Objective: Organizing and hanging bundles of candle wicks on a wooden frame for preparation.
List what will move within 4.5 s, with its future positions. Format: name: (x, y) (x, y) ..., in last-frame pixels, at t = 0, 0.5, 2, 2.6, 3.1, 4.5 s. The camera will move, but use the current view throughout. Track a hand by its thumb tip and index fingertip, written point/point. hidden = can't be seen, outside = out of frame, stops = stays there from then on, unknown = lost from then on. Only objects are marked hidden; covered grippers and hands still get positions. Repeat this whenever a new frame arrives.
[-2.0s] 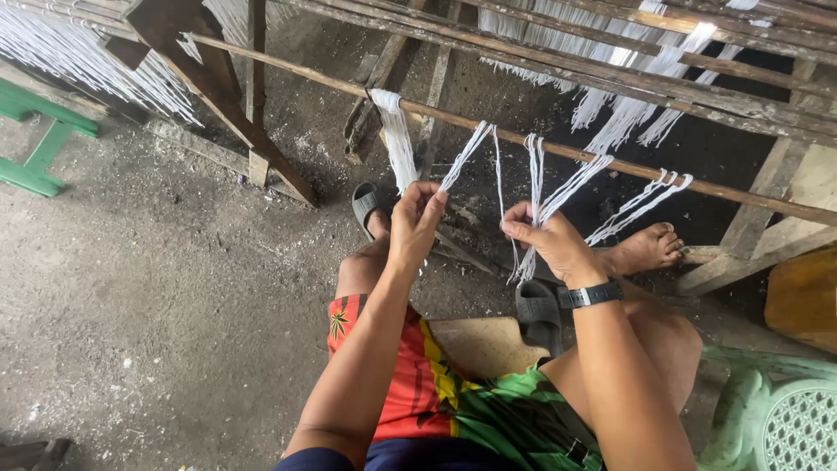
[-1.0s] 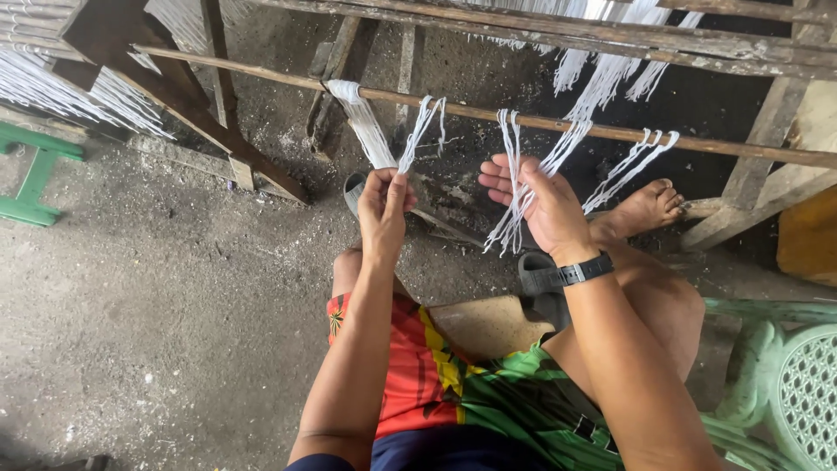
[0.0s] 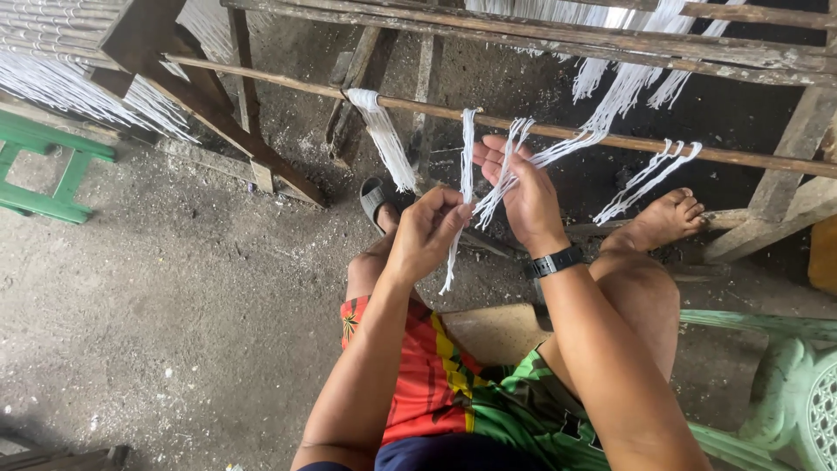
fanned bundle of white wicks: (513, 170) (510, 171) (525, 199) (523, 199) (526, 187) (519, 184)
right hand: (515, 156)/(489, 138) (522, 153)/(483, 140) (545, 184)/(504, 160) (518, 191)/(497, 165) (528, 167)/(506, 167) (470, 209)/(472, 199)

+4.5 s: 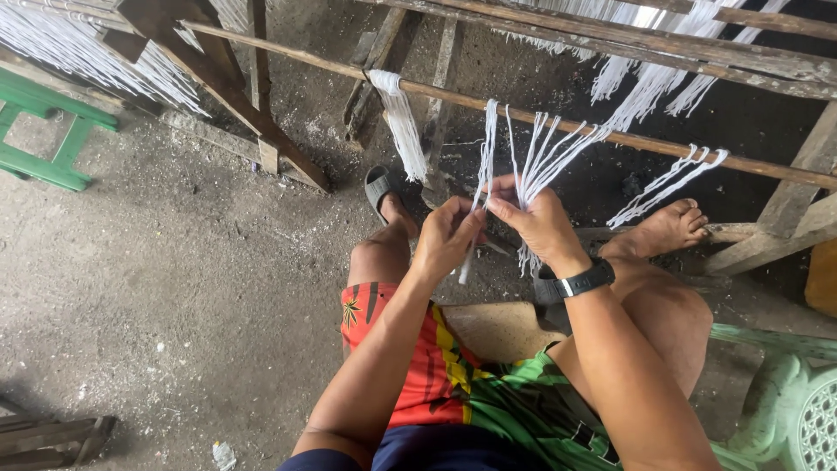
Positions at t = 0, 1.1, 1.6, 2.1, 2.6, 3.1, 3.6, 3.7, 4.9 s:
thin bundle of white wicks: (485, 167) (484, 161) (474, 141) (485, 144) (492, 137) (459, 135) stops
fanned bundle of white wicks: (536, 177) (536, 169) (541, 171) (541, 174) (541, 166) (556, 166) (538, 176) (539, 171) (657, 170)
left hand: (482, 213)/(483, 220) (467, 215)/(459, 214) (431, 196)/(422, 199) (505, 256)/(495, 256) (498, 181)/(497, 173) (403, 153)/(395, 134) (544, 143)/(563, 139) (535, 148)/(554, 142) (741, 194)/(711, 170)
right hand: (484, 200)/(487, 190) (489, 199)/(490, 191) (492, 200)/(487, 193) (491, 210)/(488, 193) (478, 203)/(493, 199) (530, 187)/(519, 204) (502, 267)/(516, 240) (526, 254)/(539, 228) (805, 222)/(793, 182)

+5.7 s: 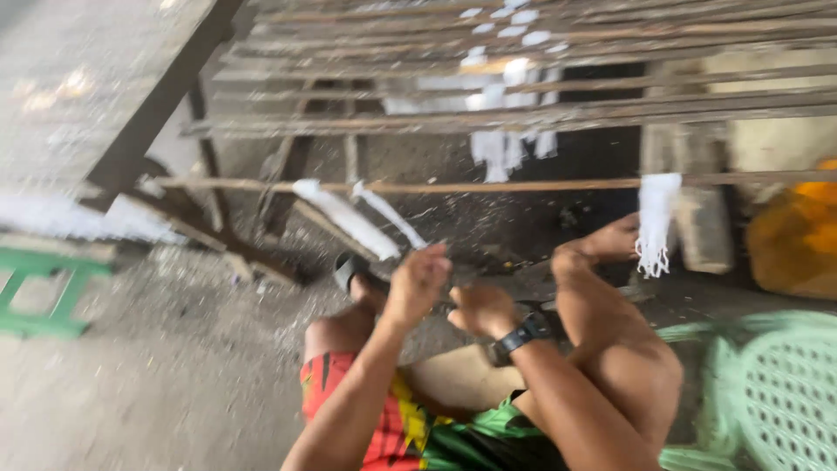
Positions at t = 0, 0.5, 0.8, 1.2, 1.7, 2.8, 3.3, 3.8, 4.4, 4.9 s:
thick bundle of white wicks: (345, 218) (335, 210) (335, 216) (335, 216) (335, 216) (350, 239) (359, 239) (354, 237) (353, 240) (345, 240)
thin bundle of white wicks: (390, 216) (380, 218) (369, 245) (379, 238) (379, 240) (388, 213) (361, 202) (359, 199) (369, 206) (362, 203)
left hand: (440, 264)/(439, 249) (326, 253)/(330, 244) (325, 255)/(327, 246) (361, 269)/(368, 270) (364, 270)/(374, 273) (323, 202)/(326, 206) (336, 210)/(335, 213) stops
right hand: (447, 316)/(455, 301) (360, 226)/(368, 191) (346, 225)/(345, 217) (357, 254)/(360, 247) (381, 243)/(381, 245) (358, 212)/(358, 209) (341, 211)/(345, 207) (337, 222)/(345, 217) (368, 203)/(366, 202) (361, 201)/(359, 205)

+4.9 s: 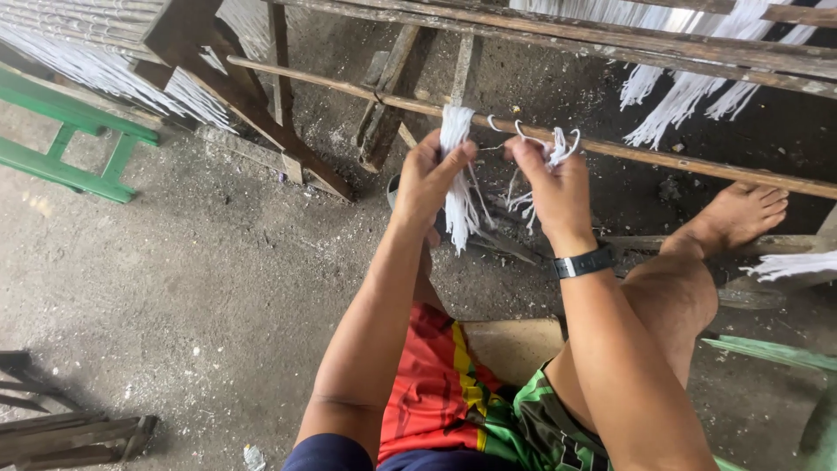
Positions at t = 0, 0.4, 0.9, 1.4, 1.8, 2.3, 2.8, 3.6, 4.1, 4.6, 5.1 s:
thick bundle of white wicks: (458, 177) (472, 184) (464, 181) (456, 180) (462, 180) (466, 186) (471, 183) (463, 178) (463, 182) (458, 177) (477, 134)
thin bundle of white wicks: (549, 160) (573, 178) (596, 164) stops
loose bunch of white wicks: hidden hidden (493, 218) (541, 167) (545, 169) (526, 173) (523, 160) (531, 168) (532, 175) stops
left hand: (472, 147)/(469, 151) (490, 149)/(482, 153) (480, 159)/(474, 160) (473, 150)/(470, 148) (475, 157)/(470, 153) (478, 160)/(475, 154) (473, 170)/(468, 158) (490, 162)/(481, 166) (485, 165)/(484, 162) (481, 163)/(476, 156) (489, 209)/(488, 209)
right hand: (517, 143)/(508, 145) (540, 160)/(533, 161) (520, 256)/(517, 250) (544, 146)/(519, 150) (521, 152)/(518, 142) (499, 157)/(494, 153) (484, 151)/(487, 138) (509, 156)/(502, 153) (491, 182)/(496, 176) (491, 178)/(488, 182) (496, 187)/(493, 189)

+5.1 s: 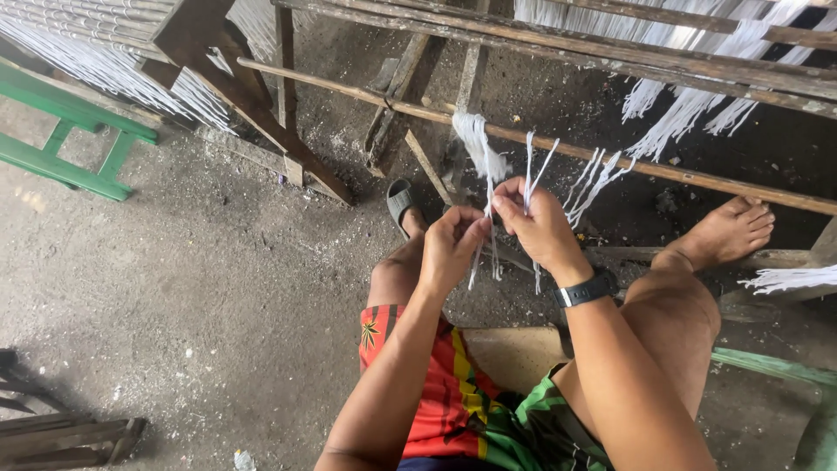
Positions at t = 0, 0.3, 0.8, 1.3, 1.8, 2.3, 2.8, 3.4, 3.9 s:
thick bundle of white wicks: (480, 148) (465, 167) (479, 154) (463, 165) (473, 173) (479, 163) (466, 176) (477, 170) (468, 168)
loose bunch of white wicks: (530, 190) (532, 193) (536, 198) (536, 200) (539, 210) (547, 207) (550, 204) (573, 199) (558, 205)
left hand: (489, 221)/(488, 221) (465, 213)/(466, 216) (497, 242)/(500, 242) (455, 190)/(460, 192) (451, 195)/(461, 194) (491, 198)/(493, 204) (429, 184)/(439, 187) (408, 161)/(419, 159) (445, 211)/(437, 192)
right hand: (497, 200)/(495, 201) (495, 214)/(494, 202) (495, 223)/(495, 218) (499, 210)/(504, 214) (520, 208)/(518, 209) (530, 210)/(529, 210) (540, 202)/(530, 203) (573, 188)/(562, 191) (521, 215)/(516, 219)

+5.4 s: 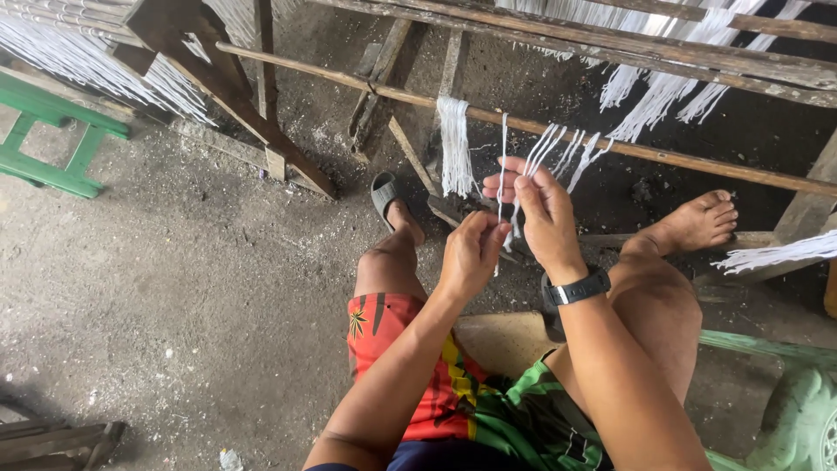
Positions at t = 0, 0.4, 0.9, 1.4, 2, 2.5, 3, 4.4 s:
loose bunch of white wicks: (526, 173) (508, 153) (492, 141) (492, 148) (498, 162) (520, 161) (548, 172) (520, 191)
left hand: (506, 224)/(503, 230) (451, 185)/(452, 186) (431, 172)/(432, 168) (444, 168)/(461, 143) (468, 173)/(465, 169) (453, 164)/(458, 173) (414, 141)/(432, 144) (522, 183)/(515, 179)
right hand: (522, 179)/(502, 160) (502, 159)/(485, 146) (475, 154)/(472, 149) (476, 156)/(474, 156) (474, 191)/(471, 178) (501, 168)/(497, 173) (532, 168)/(523, 179) (525, 188)/(524, 186)

